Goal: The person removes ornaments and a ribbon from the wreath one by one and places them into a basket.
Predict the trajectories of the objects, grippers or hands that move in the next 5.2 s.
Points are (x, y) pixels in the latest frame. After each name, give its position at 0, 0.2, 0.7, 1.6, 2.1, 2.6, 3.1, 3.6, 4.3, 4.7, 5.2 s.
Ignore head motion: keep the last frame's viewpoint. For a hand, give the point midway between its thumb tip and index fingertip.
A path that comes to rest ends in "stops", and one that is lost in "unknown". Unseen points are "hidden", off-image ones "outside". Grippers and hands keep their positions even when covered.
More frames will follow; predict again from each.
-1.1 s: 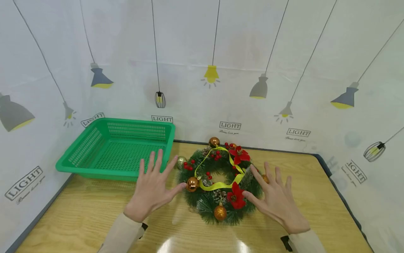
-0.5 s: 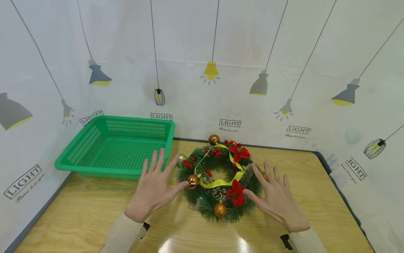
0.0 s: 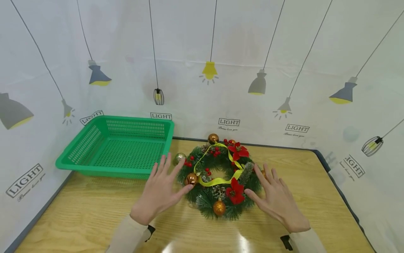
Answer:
glittery orange bauble: (219, 208) (219, 208) (219, 208) (219, 208) (219, 208) (219, 208) (220, 206) (218, 205) (218, 200) (215, 196) (210, 192)
left hand: (189, 169) (192, 172) (195, 176) (209, 191) (215, 199) (220, 202) (221, 203) (220, 201) (220, 196) (217, 193) (212, 189)
right hand: (248, 174) (249, 176) (250, 179) (250, 180) (249, 181) stops

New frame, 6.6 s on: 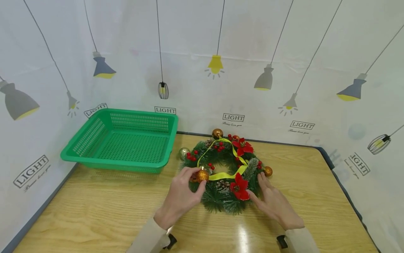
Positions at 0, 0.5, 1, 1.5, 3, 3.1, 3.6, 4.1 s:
glittery orange bauble: (202, 176) (196, 171) (183, 164) (168, 158) (149, 152) (148, 152) (142, 150) (135, 147)
left hand: (204, 174) (198, 170) (185, 164) (171, 157) (153, 152) (151, 151) (145, 149) (140, 147)

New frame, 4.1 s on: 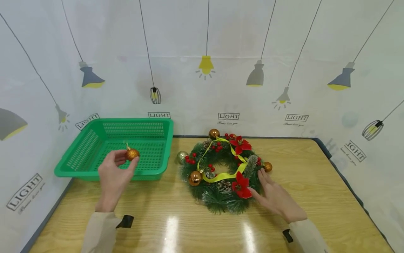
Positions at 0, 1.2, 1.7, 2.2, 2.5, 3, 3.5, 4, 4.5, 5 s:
glittery orange bauble: (133, 155) (115, 147) (114, 146) (111, 142) (111, 140) (112, 137) (122, 166) stops
left hand: (137, 154) (128, 148) (129, 147) (128, 145) (128, 144) (126, 142) (124, 141) (129, 143) (136, 145) (144, 143)

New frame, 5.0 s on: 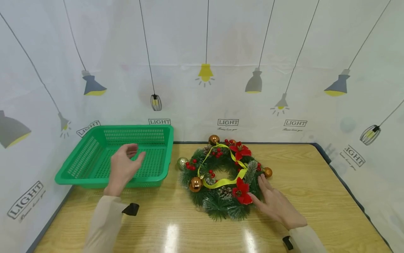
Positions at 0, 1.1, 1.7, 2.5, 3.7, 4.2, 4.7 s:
left hand: (145, 149) (159, 150) (166, 153) (179, 160) (196, 176) stops

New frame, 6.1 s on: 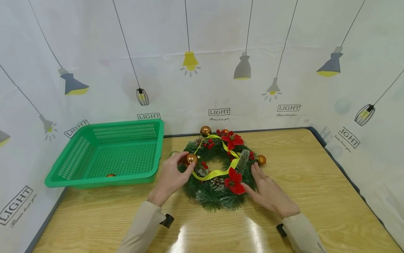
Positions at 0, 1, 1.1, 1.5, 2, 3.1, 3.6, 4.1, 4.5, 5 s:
shiny copper bauble: (191, 160) (188, 159) (187, 158) (182, 157) (176, 158) (159, 156) (152, 156) (143, 155) (135, 154) (122, 154)
left hand: (194, 157) (190, 155) (190, 155) (185, 155) (180, 155) (164, 152) (157, 152) (148, 151) (141, 150) (129, 149)

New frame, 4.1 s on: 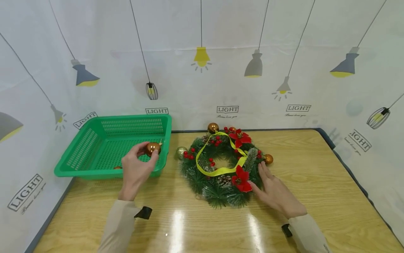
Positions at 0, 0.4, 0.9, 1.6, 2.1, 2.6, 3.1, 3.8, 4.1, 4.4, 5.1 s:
shiny copper bauble: (153, 149) (145, 148) (132, 147) (120, 146) (117, 144) (116, 147) (130, 149) stops
left hand: (156, 146) (149, 145) (137, 143) (125, 141) (122, 140) (121, 143) (122, 141) (145, 142) (158, 142) (169, 145) (188, 162)

